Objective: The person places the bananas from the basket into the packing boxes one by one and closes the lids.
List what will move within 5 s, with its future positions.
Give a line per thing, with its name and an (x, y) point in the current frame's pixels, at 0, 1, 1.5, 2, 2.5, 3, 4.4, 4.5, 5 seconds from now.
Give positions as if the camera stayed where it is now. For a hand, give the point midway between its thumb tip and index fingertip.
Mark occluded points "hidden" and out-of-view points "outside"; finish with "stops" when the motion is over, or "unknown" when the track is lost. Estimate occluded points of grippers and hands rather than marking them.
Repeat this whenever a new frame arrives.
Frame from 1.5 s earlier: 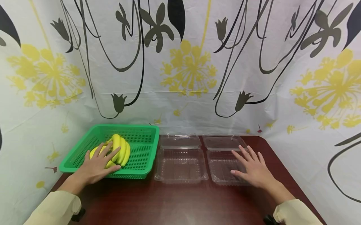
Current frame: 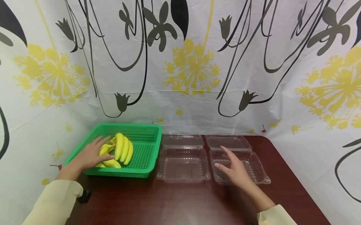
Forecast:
bunch of yellow bananas: (107, 157) (107, 157) (107, 157) (107, 156) (105, 152) (101, 147) (133, 135) (138, 135) (154, 134)
left hand: (115, 146) (111, 144) (109, 145) (110, 148) (107, 144) (104, 139) (135, 129) (140, 128) (157, 129)
right hand: (220, 155) (202, 159) (202, 162) (205, 165) stops

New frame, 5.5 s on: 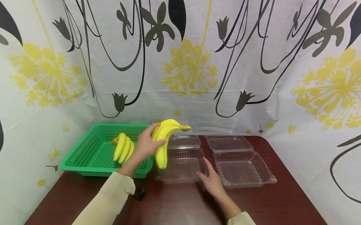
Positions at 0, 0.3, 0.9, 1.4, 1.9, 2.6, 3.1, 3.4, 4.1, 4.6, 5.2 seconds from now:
bunch of yellow bananas: (164, 136) (171, 141) (182, 146) (181, 150) (183, 154) (185, 158) stops
left hand: (167, 132) (175, 136) (184, 142) (182, 147) (185, 151) (187, 155) (188, 156) (188, 156) (188, 158) (178, 159) (172, 161)

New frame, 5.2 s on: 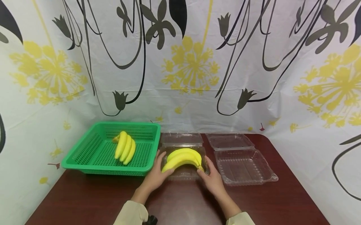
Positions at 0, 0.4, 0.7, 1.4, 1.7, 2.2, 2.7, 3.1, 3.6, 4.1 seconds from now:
left hand: (173, 159) (168, 162) (168, 164) (169, 166) stops
right hand: (205, 163) (205, 163) (206, 160) (208, 144) (208, 141) (209, 139) (211, 139) (213, 138) (215, 138) (218, 137)

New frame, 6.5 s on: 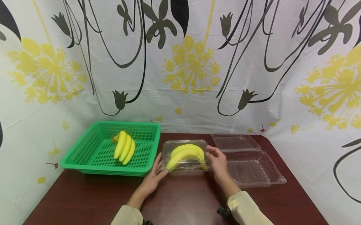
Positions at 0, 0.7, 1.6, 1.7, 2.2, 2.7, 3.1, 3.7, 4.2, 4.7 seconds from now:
right hand: (210, 151) (211, 151) (212, 154) (212, 154) (212, 155) (214, 158) (213, 158) (215, 157) (211, 157) (211, 157)

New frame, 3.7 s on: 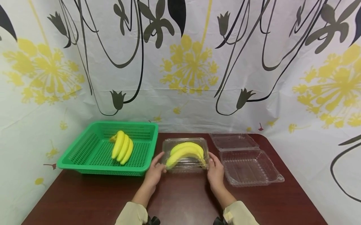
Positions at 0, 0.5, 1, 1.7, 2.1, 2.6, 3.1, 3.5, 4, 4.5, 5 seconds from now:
clear plastic clamshell box: (185, 154) (184, 152) stops
left hand: (167, 160) (165, 158) (165, 156) (166, 156) (170, 158) (172, 155) (161, 152) (153, 150) (138, 145) (128, 141) (124, 140)
right hand: (213, 156) (210, 156) (210, 156) (207, 154) (207, 156) (208, 152) (219, 152) (231, 153) (245, 152) (255, 151) (262, 152)

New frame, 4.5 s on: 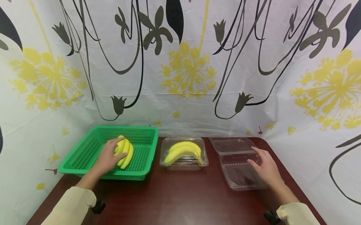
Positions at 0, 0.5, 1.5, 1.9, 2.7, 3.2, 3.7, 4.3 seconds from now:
bunch of yellow bananas: (124, 151) (124, 151) (125, 151) (125, 151) (128, 142) (133, 134) (140, 133) (156, 132)
clear plastic clamshell box: (244, 165) (243, 165) (238, 166) (235, 166) (229, 165) (226, 164) stops
left hand: (129, 145) (124, 145) (126, 147) (126, 147) (128, 139) (131, 134) (137, 133) (153, 134)
right hand: (254, 155) (261, 155) (264, 162) (261, 161) (254, 161) (251, 159) (250, 159) (251, 162)

